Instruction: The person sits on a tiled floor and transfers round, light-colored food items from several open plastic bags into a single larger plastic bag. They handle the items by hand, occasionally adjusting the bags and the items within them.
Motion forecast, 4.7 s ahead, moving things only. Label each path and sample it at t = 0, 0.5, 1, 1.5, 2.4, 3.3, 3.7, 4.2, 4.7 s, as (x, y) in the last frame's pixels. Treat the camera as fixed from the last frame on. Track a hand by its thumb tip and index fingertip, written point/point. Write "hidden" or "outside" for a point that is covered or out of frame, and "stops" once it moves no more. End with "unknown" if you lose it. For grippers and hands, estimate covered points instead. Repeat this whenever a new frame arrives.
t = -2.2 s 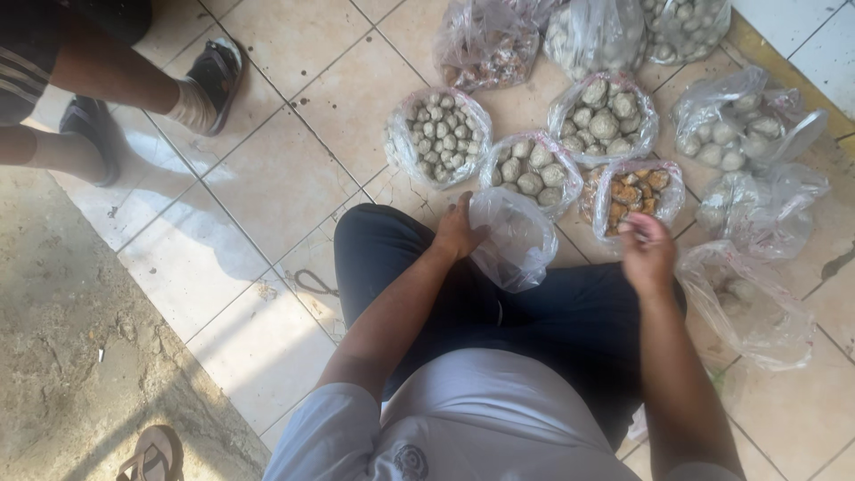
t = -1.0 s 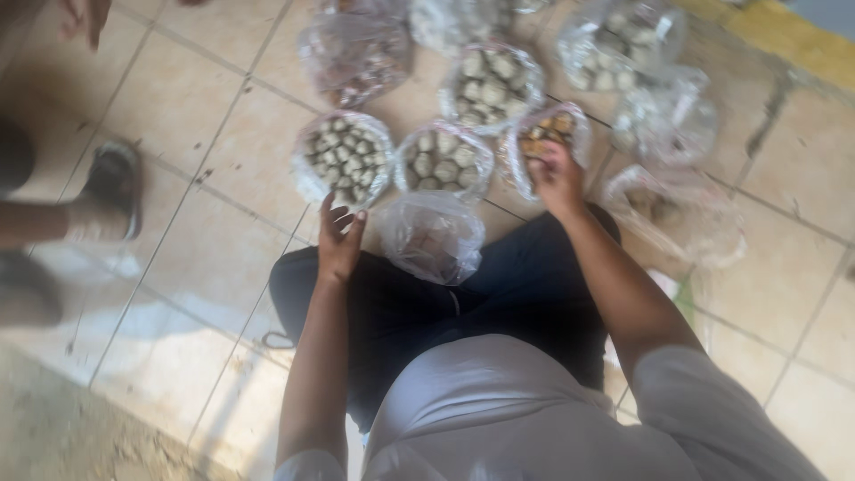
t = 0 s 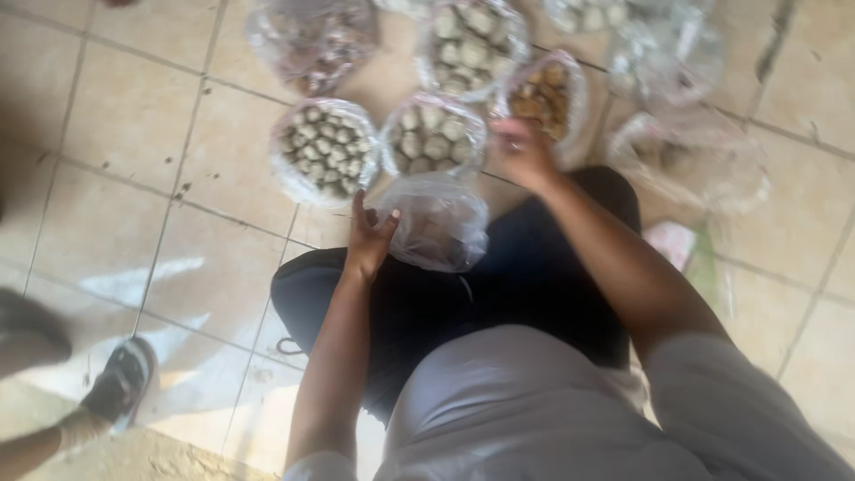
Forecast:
clear plastic bag of brownish food scraps: (314, 43) (312, 35) (327, 46) (320, 44) (389, 81) (414, 93) (421, 88) (413, 78) (417, 74)
clear plastic bag of orange and grey food pieces: outside outside outside outside (237, 55) stops
left hand: (397, 213)/(358, 193) (239, 21)/(223, 26) (267, 49)/(273, 50) (285, 7)/outside (356, 56)/(360, 44) (332, 85)/(333, 84) (368, 97)/(354, 66) (362, 82)/(364, 41) (337, 41)/(335, 33)
right hand: (494, 142)/(495, 126) (521, 125)/(528, 109) outside outside (371, 77)/(363, 64) (407, 54)/(399, 53) (399, 81)/(413, 55) (398, 70)/(388, 37) (396, 10)/outside

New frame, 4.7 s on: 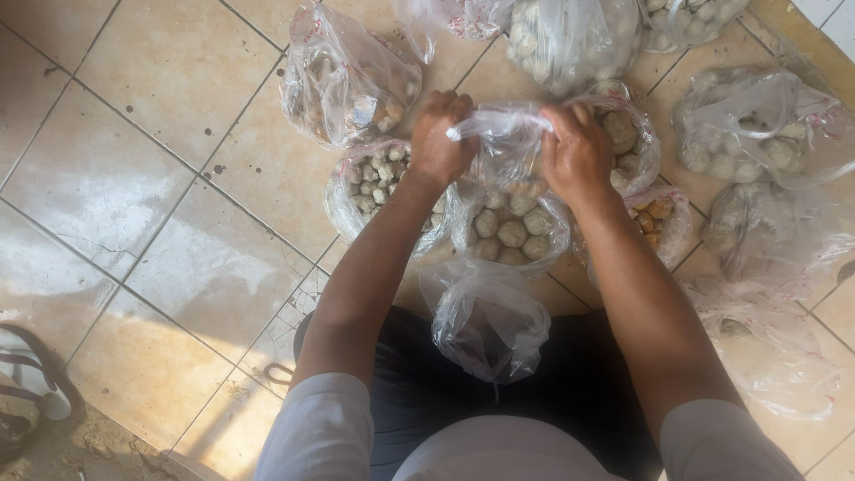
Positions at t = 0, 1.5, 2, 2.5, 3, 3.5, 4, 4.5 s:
clear plastic bag of brownish food scraps: (502, 144) (483, 124) (366, 235) (410, 236) (421, 250) (427, 276) stops
clear plastic bag of orange and grey food pieces: (347, 80) (347, 80) (347, 80) (347, 80) (347, 80) (348, 153) (576, 469) (679, 461)
left hand: (466, 126)/(468, 116) (469, 133)/(476, 118) (249, 285)/(280, 284) (305, 322)/(317, 315) (414, 360)/(420, 354) (400, 414)/(356, 393) outside outside
right hand: (548, 132)/(544, 114) (508, 135)/(509, 121) (410, 222)/(400, 220) (475, 220)/(464, 221) (355, 123)/(389, 59) (411, 92)/(415, 102) outside outside

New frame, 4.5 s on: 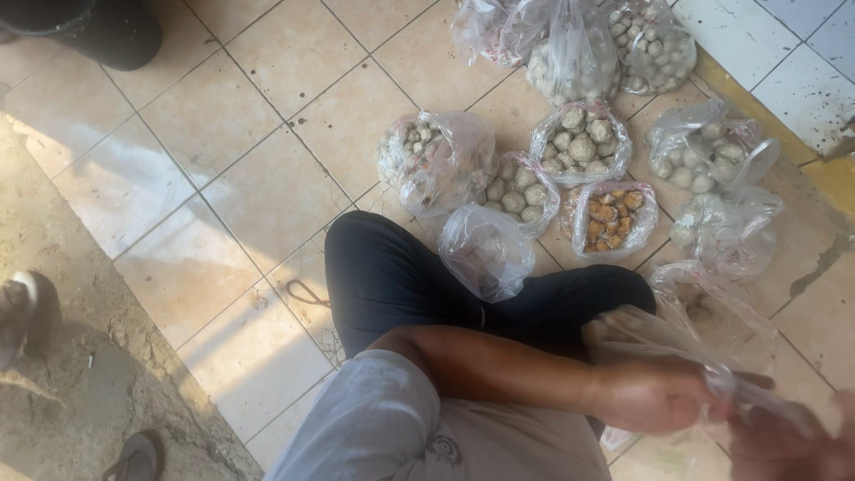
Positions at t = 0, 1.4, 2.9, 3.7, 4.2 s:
clear plastic bag of brownish food scraps: (445, 163) (445, 163) (465, 153) stops
clear plastic bag of orange and grey food pieces: (648, 347) (625, 324) (643, 299) (503, 208) (499, 172)
left hand: (710, 393)/(722, 403) (673, 448)/(750, 423) (442, 176)/(443, 180) (437, 205)/(443, 178) (426, 164)/(431, 141)
right hand: (835, 413)/(802, 415) (655, 379)/(668, 358) (686, 301)/(683, 283) (547, 151)/(533, 146) (471, 186)/(469, 160)

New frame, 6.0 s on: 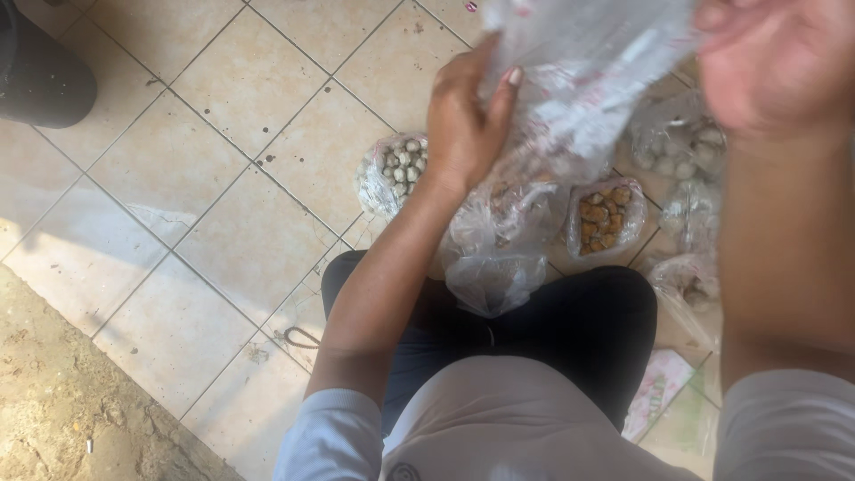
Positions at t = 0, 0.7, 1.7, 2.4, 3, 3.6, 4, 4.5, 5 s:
clear plastic bag of brownish food scraps: (508, 207) (508, 207) (508, 207) (508, 207) (508, 207) (508, 207) (508, 207) (520, 188) (501, 229)
clear plastic bag of orange and grey food pieces: (574, 87) (700, 364) (663, 343) (675, 340) (673, 344) (652, 337) (639, 327) (641, 330) (549, 210)
left hand: (516, 83)/(486, 37) outside (677, 382)/(704, 380) (724, 405)/(718, 407) (717, 376)/(723, 376) (692, 399)/(736, 387) (665, 380)/(702, 366) (500, 203)/(494, 200) (477, 208)/(495, 194)

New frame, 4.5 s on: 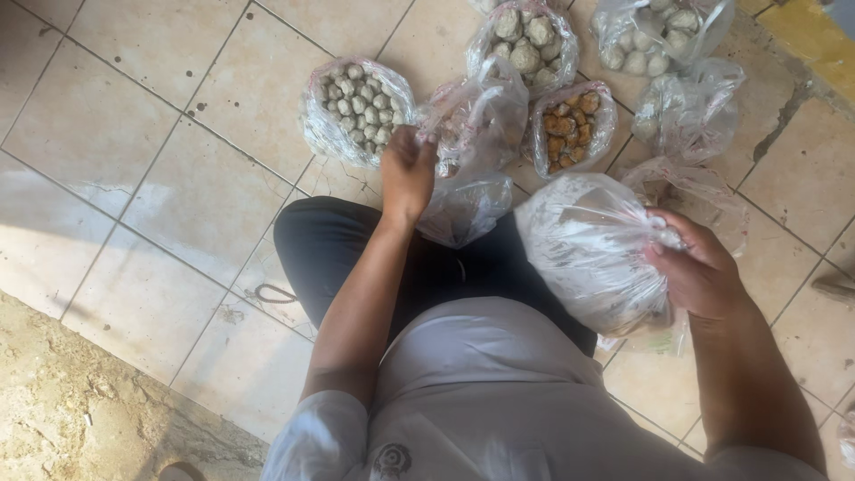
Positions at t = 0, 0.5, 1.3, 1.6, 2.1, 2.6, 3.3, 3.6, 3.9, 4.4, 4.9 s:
clear plastic bag of brownish food scraps: (470, 123) (454, 170) (463, 118) (469, 119) (473, 121) (469, 118) (472, 111) (474, 128) (462, 125) (439, 135) (441, 144)
clear plastic bag of orange and grey food pieces: (598, 251) (491, 138) hidden hidden hidden hidden hidden hidden hidden hidden hidden
left hand: (437, 138)/(431, 135) (412, 146)/(430, 128) (471, 152)/(448, 102) (452, 123)/(438, 96) (448, 121)/(435, 94) (441, 117)/(427, 94) (449, 105)/(437, 89) (454, 113)/(442, 95) (470, 121)/(473, 115) (471, 112)/(481, 113) (477, 108)/(474, 116)
right hand: (648, 251)/(642, 216) (553, 108)/(536, 93) (520, 115)/(510, 90) (527, 92)/(524, 87) (523, 123)/(524, 115) (527, 118)/(535, 116) (548, 68)/(556, 47) (540, 100)/(524, 76) (543, 92)/(538, 72) (511, 187)/(515, 158) (567, 210)/(580, 191)

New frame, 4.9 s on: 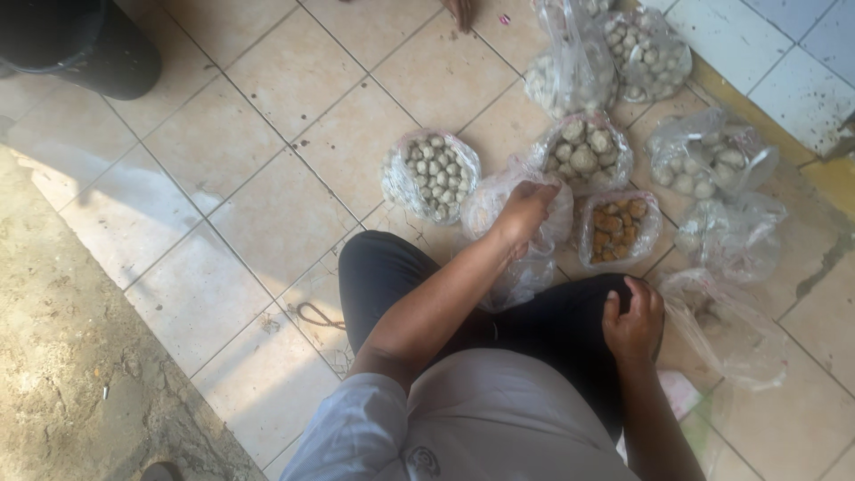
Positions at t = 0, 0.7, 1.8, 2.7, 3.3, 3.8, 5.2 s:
clear plastic bag of brownish food scraps: (514, 207) (444, 158) hidden (322, 59) (314, 56) hidden hidden
left hand: (557, 183)/(549, 190) (437, 78)/(451, 92) unknown
right hand: (616, 295)/(632, 281) (619, 293)/(634, 278) (611, 286)/(625, 270) (614, 285)/(630, 271) (568, 272)/(571, 260) (576, 268)/(583, 252) (572, 223)/(585, 209)

